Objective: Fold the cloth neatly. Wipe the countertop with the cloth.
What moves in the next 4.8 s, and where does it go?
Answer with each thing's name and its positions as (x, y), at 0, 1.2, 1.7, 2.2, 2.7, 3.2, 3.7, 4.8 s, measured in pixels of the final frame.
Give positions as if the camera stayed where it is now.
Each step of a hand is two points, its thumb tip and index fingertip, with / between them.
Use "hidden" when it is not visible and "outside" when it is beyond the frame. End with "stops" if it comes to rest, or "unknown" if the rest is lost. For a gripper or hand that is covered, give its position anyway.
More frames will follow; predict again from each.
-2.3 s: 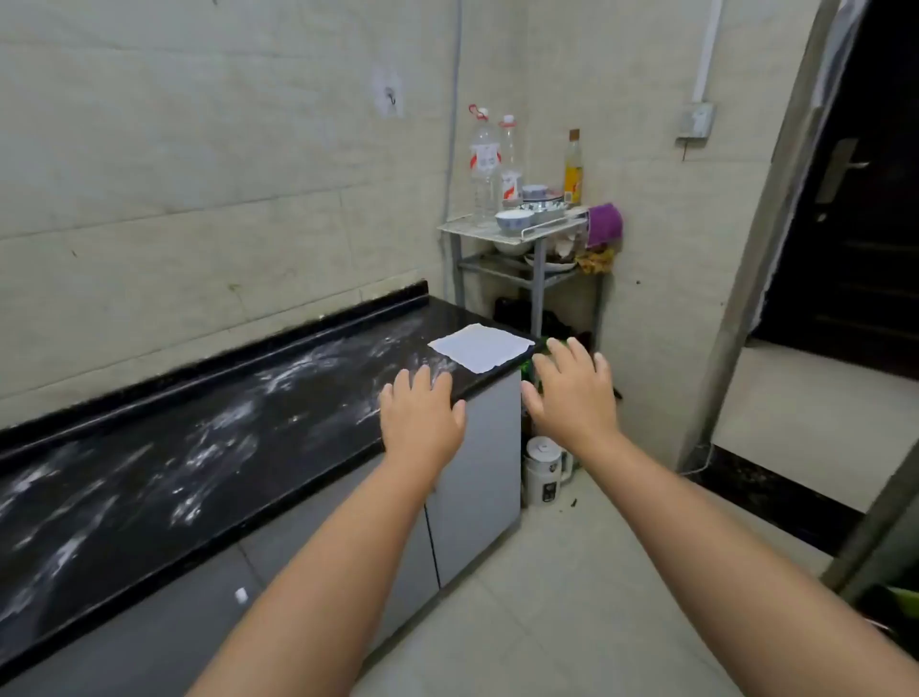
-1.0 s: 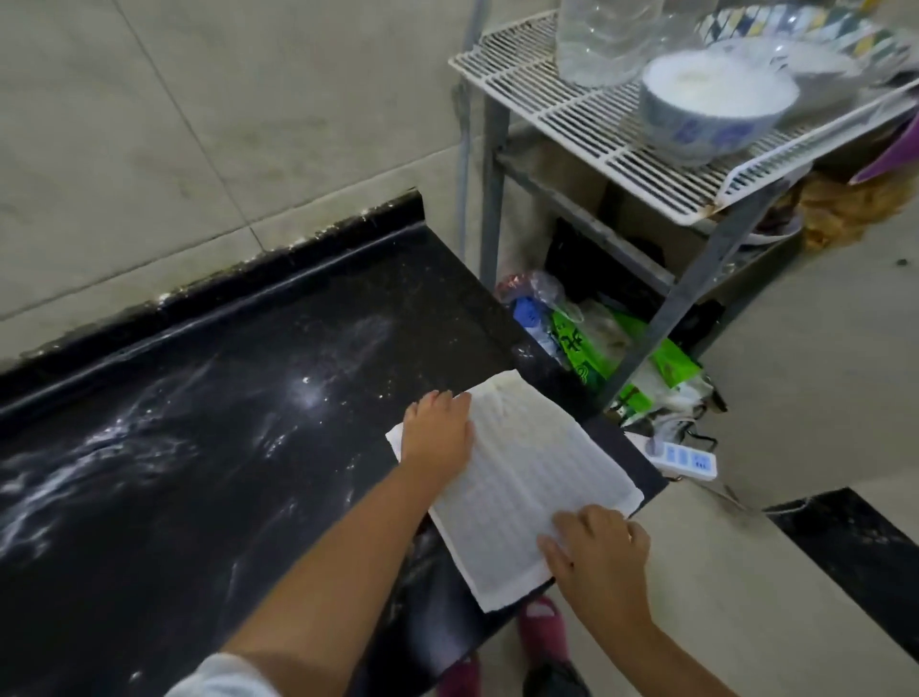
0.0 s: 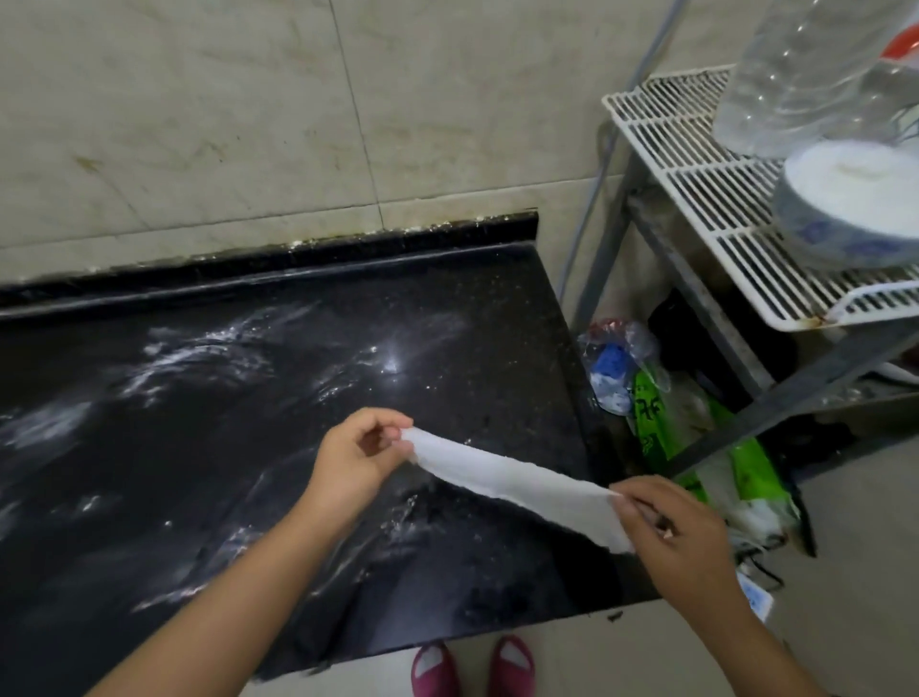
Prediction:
white cloth: (517, 484) (525, 496) (531, 496) (495, 414) (542, 492) (544, 491) (543, 487) (487, 483)
left hand: (407, 442)/(415, 427) (450, 516)/(446, 490) (542, 541)/(522, 531) (450, 437)/(449, 426) (526, 553)/(526, 537) (531, 548)/(531, 532) (507, 560)/(490, 541) (434, 559)/(414, 567)
right hand: (610, 478)/(595, 501) (592, 527)/(607, 506) (539, 442)/(513, 415) (529, 376)/(518, 381) (602, 521)/(601, 517) (585, 501)/(594, 502) (535, 500)/(520, 507) (471, 521)/(457, 480)

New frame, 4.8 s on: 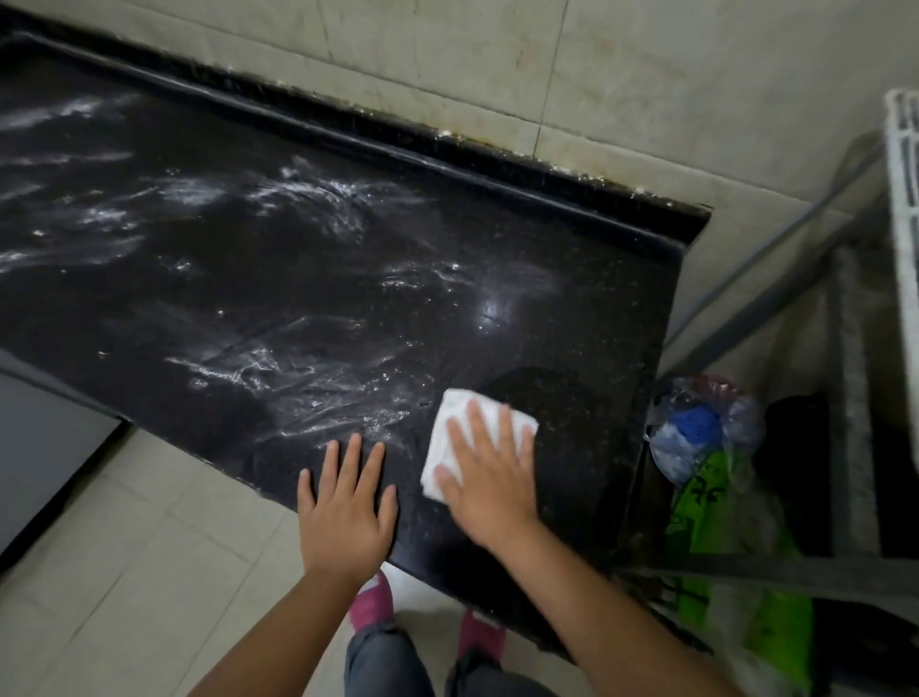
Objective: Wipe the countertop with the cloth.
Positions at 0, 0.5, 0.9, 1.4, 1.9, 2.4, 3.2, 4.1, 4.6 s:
white cloth: (478, 446) (552, 378) (575, 464) (417, 363) (583, 307) (604, 381) (627, 297) (528, 231) (651, 266)
left hand: (389, 475)/(374, 471) (385, 471)/(379, 486) (383, 472)/(377, 496) (332, 343)/(326, 322) (385, 261)/(386, 238) (391, 261)/(393, 235) stops
right hand: (441, 467)/(455, 425) (511, 382)/(532, 346) (542, 467)/(551, 457) (379, 370)/(396, 335) (546, 293)/(586, 286) (560, 363)/(593, 362) (596, 289)/(626, 277) (496, 228)/(519, 210) (625, 262)/(655, 252)

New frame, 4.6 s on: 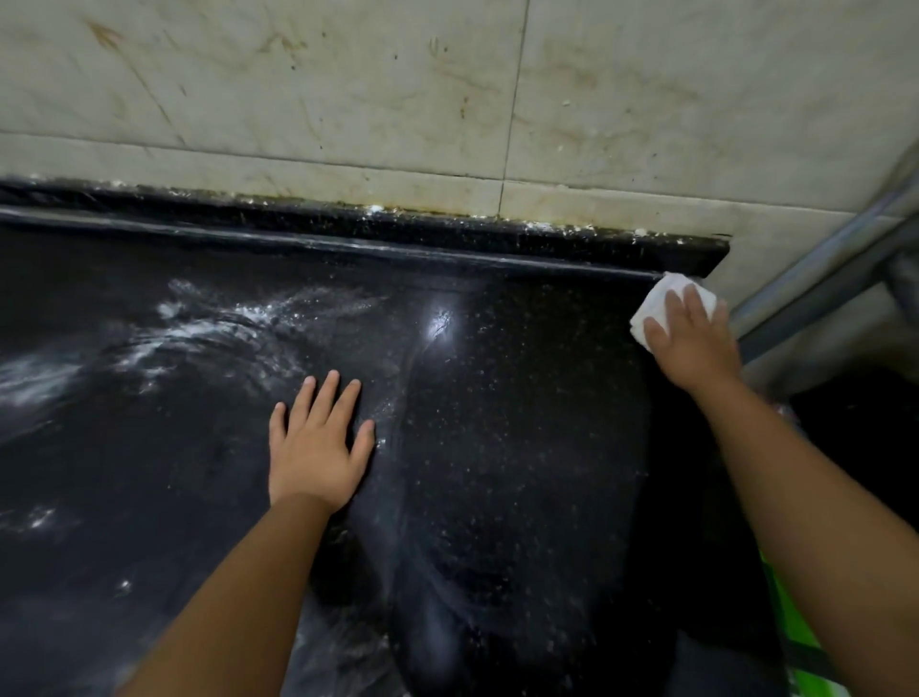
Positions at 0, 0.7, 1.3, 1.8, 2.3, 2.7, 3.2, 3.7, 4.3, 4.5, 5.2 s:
white cloth: (675, 316) (583, 370) (495, 595) (322, 693) (340, 693) outside outside outside outside (171, 684) outside
left hand: (370, 415)/(352, 372) (365, 417)/(354, 369) (232, 469)/(235, 420) (224, 475)/(231, 423) (223, 481)/(232, 428) (215, 497)/(229, 440) (235, 624)/(264, 552) (166, 617)/(194, 545) outside/(3, 589) outside/(9, 589) outside/(6, 587)
right hand: (645, 320)/(670, 294) (534, 372)/(566, 338) (440, 603)/(476, 534) outside/(317, 630) (293, 691)/(350, 625) outside outside (508, 672)/(573, 628) outside/(336, 608) outside/(162, 664) outside

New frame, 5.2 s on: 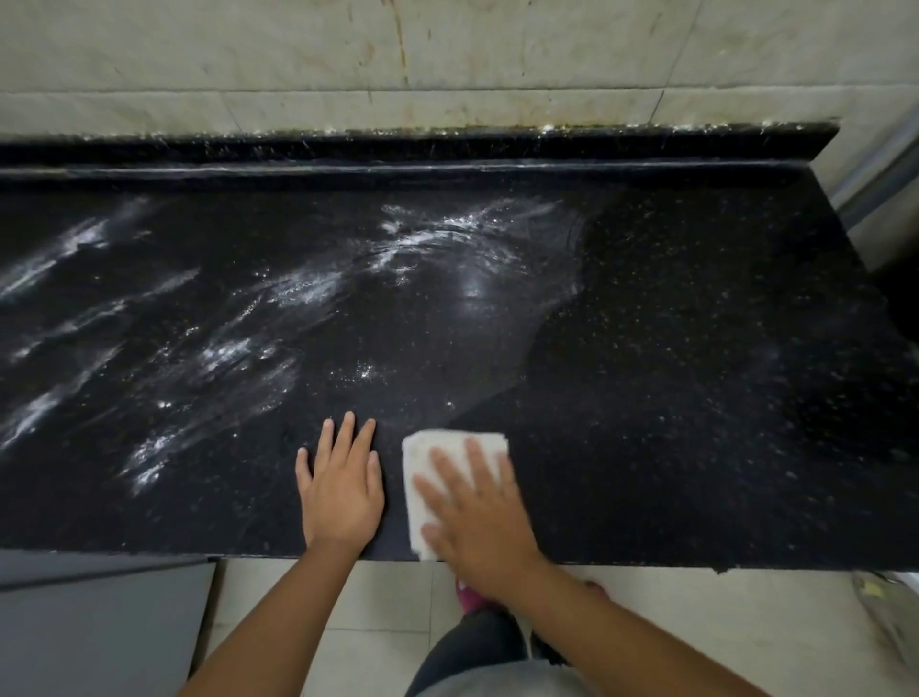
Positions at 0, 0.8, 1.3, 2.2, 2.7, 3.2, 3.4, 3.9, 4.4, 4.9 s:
white cloth: (455, 493) (459, 448) (554, 340) (463, 339) (670, 288) (636, 260) (632, 257) (608, 326) (482, 306) (604, 193)
left hand: (372, 449)/(364, 415) (379, 451)/(369, 409) (375, 439)/(375, 458) (382, 443)/(372, 426) (448, 346)/(437, 329) (459, 354)/(442, 363) (453, 335)/(439, 361) (438, 316)/(397, 298) (431, 319)/(398, 302) (428, 319)/(396, 300)
right hand: (433, 520)/(431, 488) (438, 455)/(442, 453) (515, 347)/(522, 320) (431, 361)/(428, 330) (638, 300)/(642, 272) (603, 270)/(617, 237) (596, 265)/(607, 235) (591, 346)/(569, 325) (466, 308)/(458, 312) (575, 199)/(580, 177)

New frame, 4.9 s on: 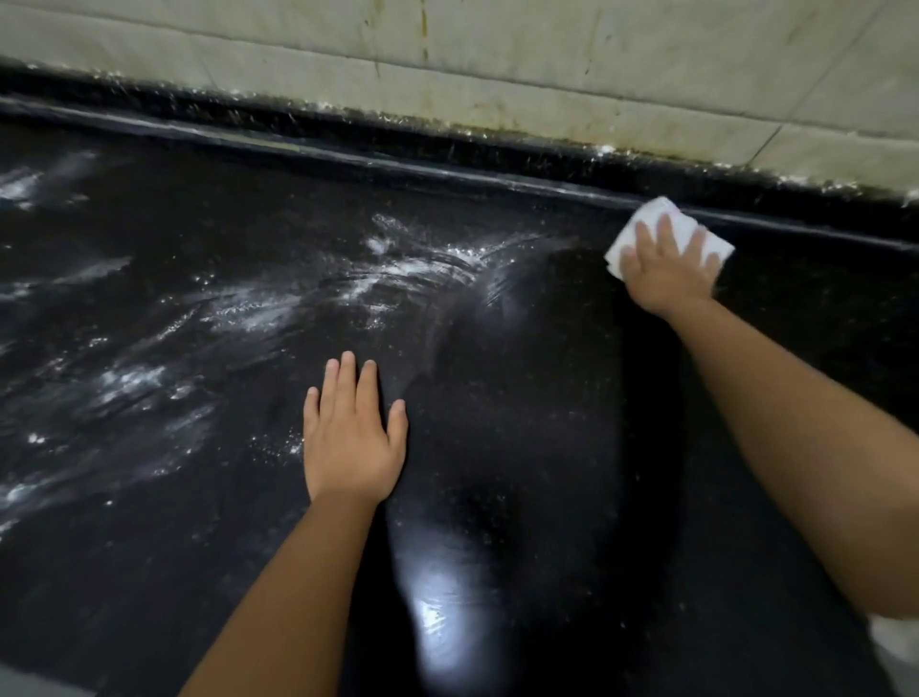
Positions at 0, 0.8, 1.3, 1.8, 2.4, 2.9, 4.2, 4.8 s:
white cloth: (666, 249) (623, 244) (549, 430) (534, 360) (568, 248) (569, 389) (290, 404) (310, 478)
left hand: (394, 389)/(360, 350) (401, 398)/(363, 352) (404, 401)/(363, 356) (406, 402)/(364, 356) (403, 397)/(364, 360) (400, 397)/(364, 363) (76, 563)/(100, 528) (115, 556)/(139, 515)
right hand: (626, 250)/(638, 220) (584, 247)/(596, 214) (538, 445)/(523, 425) (489, 378)/(486, 343) (529, 255)/(535, 220) (561, 402)/(544, 382) (238, 419)/(261, 367) (245, 495)/(302, 441)

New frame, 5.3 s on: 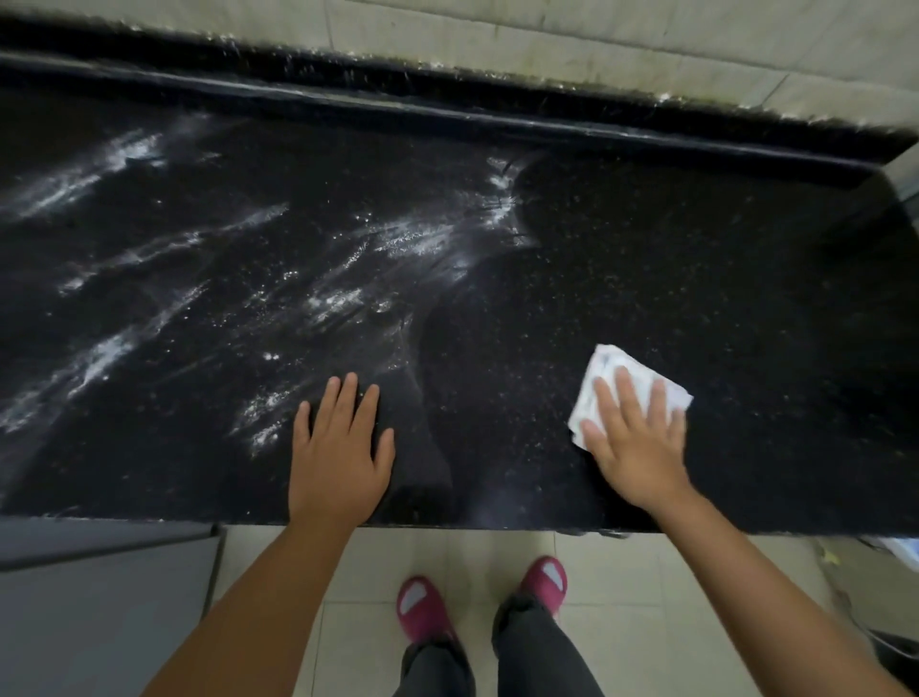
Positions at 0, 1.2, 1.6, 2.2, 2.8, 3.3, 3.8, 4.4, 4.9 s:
white cloth: (627, 402) (418, 307) (555, 188) (578, 196) (384, 197) (472, 184) (476, 324) (352, 412) (481, 352)
left hand: (388, 426)/(367, 391) (331, 291)/(312, 264) (357, 271)/(335, 251) (352, 278)/(330, 245) (362, 272)/(334, 256) (362, 276)/(336, 262) (352, 283)/(334, 257) (236, 381)/(255, 343) (211, 429)/(219, 413)
right hand: (592, 420)/(598, 369) (401, 315)/(394, 312) (523, 200)/(530, 174) (549, 210)/(545, 191) (364, 212)/(349, 185) (441, 193)/(445, 163) (473, 340)/(457, 331) (312, 438)/(327, 416) (437, 361)/(465, 323)

